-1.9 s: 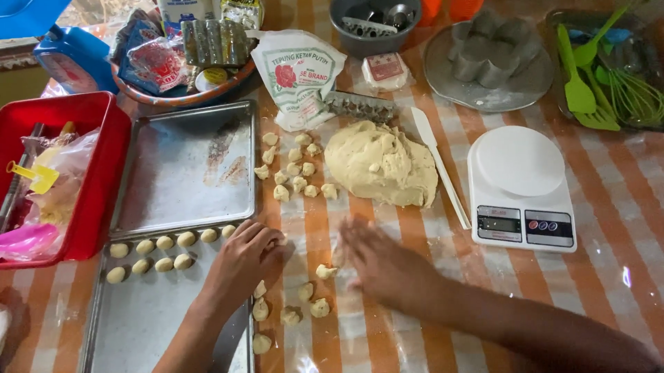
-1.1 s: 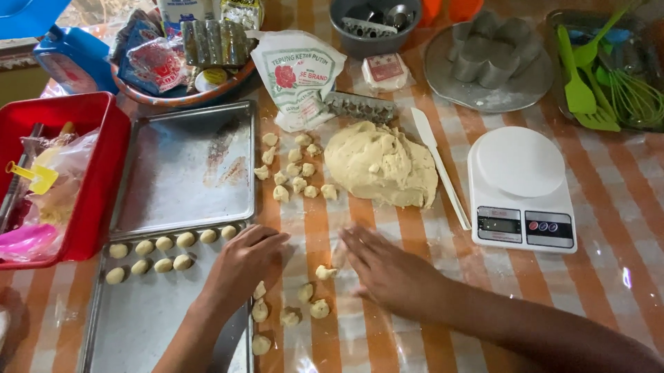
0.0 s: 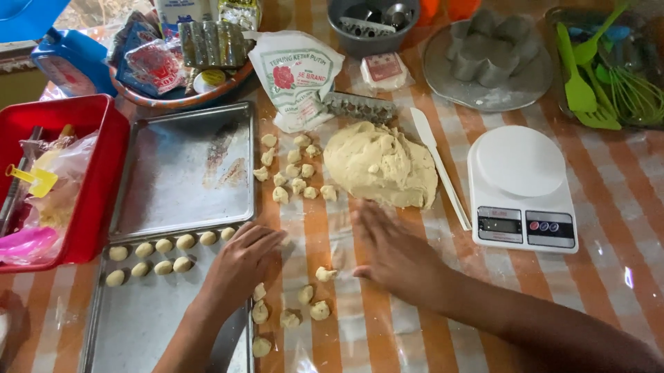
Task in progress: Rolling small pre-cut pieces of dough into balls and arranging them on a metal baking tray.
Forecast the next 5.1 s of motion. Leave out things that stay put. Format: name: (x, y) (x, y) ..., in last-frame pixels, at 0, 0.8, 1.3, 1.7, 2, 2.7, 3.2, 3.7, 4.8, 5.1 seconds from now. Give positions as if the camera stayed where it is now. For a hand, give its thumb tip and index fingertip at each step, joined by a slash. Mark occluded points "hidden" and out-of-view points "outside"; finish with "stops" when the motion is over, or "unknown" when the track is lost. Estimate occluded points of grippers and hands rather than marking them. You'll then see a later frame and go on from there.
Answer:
right hand: (352, 276)/(355, 215) (342, 287)/(334, 235) (345, 280)/(337, 229) (343, 274)/(339, 224) (348, 269)/(340, 223) (361, 285)/(359, 237) (350, 295)/(348, 238) (344, 294)/(339, 234) (354, 289)/(366, 224) (343, 269)/(350, 210)

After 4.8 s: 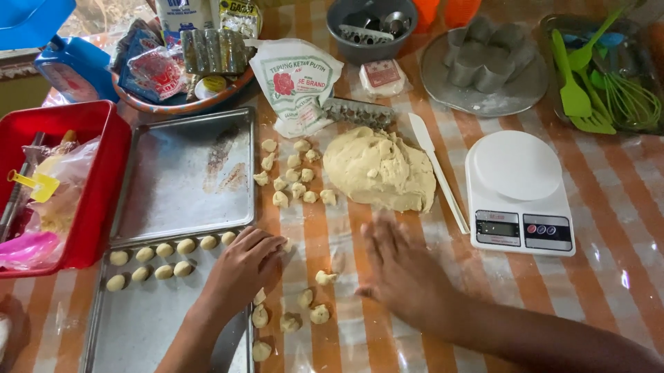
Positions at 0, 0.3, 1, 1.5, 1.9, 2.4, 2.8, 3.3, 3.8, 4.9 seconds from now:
right hand: (353, 292)/(364, 227) (342, 272)/(349, 213) (344, 317)/(337, 255) (341, 310)/(334, 245) (342, 314)/(337, 256) (344, 301)/(335, 243) (344, 305)/(336, 249) (346, 283)/(341, 227) (360, 273)/(360, 218) (342, 303)/(335, 245)

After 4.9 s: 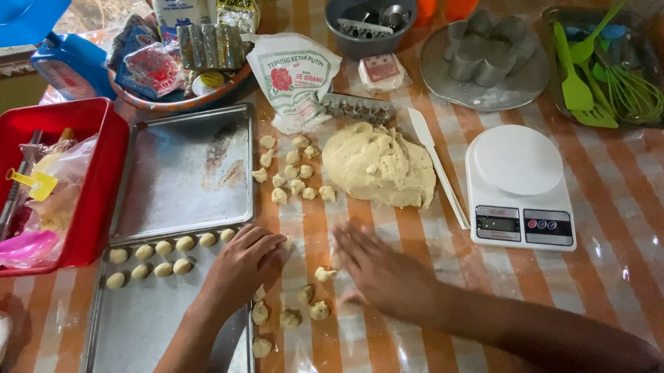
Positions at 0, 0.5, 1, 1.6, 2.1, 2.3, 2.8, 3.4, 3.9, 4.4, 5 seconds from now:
right hand: (342, 301)/(334, 243) (347, 279)/(348, 216) (359, 303)/(366, 238) (344, 311)/(337, 253) (346, 293)/(341, 232) (356, 293)/(357, 231) (360, 295)/(368, 229) (344, 306)/(339, 250) (338, 299)/(333, 234) (336, 304)/(335, 241) (329, 278)/(330, 219)

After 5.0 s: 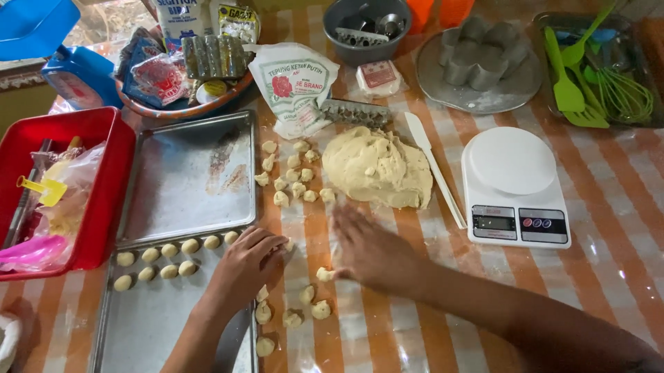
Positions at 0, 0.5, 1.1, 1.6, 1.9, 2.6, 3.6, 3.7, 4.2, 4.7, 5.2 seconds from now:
small dough piece: hidden hidden hidden (351, 229) (310, 242) (212, 272) stops
small dough piece: (288, 246) (287, 246) (289, 246) (287, 247) (288, 246) hidden hidden hidden (335, 261) hidden hidden
left hand: (282, 251)/(285, 241) (281, 254)/(284, 243) (280, 254)/(284, 245) (282, 252)/(283, 244) (287, 256)/(285, 244) (316, 258)/(325, 250) (211, 280)/(216, 268) (213, 280)/(215, 269) (224, 276)/(219, 261) (296, 263)/(305, 245) (294, 260)/(302, 242)
right hand: (330, 278)/(330, 221) (344, 285)/(338, 237) (345, 273)/(349, 215) (338, 265)/(349, 206) (334, 305)/(328, 248) (368, 251)/(375, 225) (280, 253)/(280, 260) (280, 252)/(288, 262) (352, 246)/(334, 243) (397, 258)/(355, 240) (365, 264)/(341, 243)

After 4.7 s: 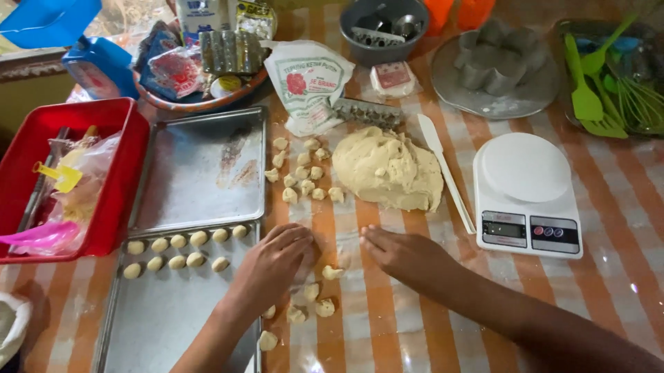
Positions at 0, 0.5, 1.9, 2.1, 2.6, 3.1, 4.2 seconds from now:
small dough piece: (310, 292) (310, 292) (302, 259) hidden hidden hidden hidden
left hand: (303, 259)/(313, 241) (301, 256)/(310, 238) (300, 264)/(295, 265) (290, 244)/(292, 241) (292, 245)/(300, 236) (289, 237)/(295, 231) (289, 239)/(293, 229)
right hand: (404, 260)/(362, 239) (372, 264)/(348, 242) (403, 282)/(371, 253) (411, 260)/(365, 224) (402, 262)/(376, 229) (375, 298)/(375, 246) (380, 283)/(388, 225)

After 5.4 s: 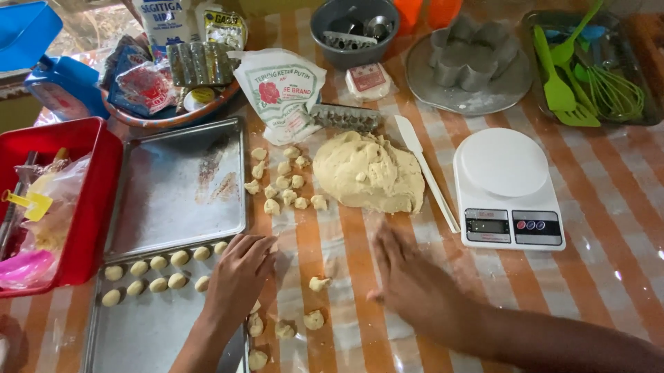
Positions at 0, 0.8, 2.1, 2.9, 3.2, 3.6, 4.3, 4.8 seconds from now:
right hand: (368, 298)/(374, 234) (361, 296)/(368, 232) (369, 301)/(372, 241) (362, 286)/(368, 228) (350, 285)/(341, 232) (353, 283)/(346, 231) (366, 301)/(368, 256) (359, 308)/(346, 260)

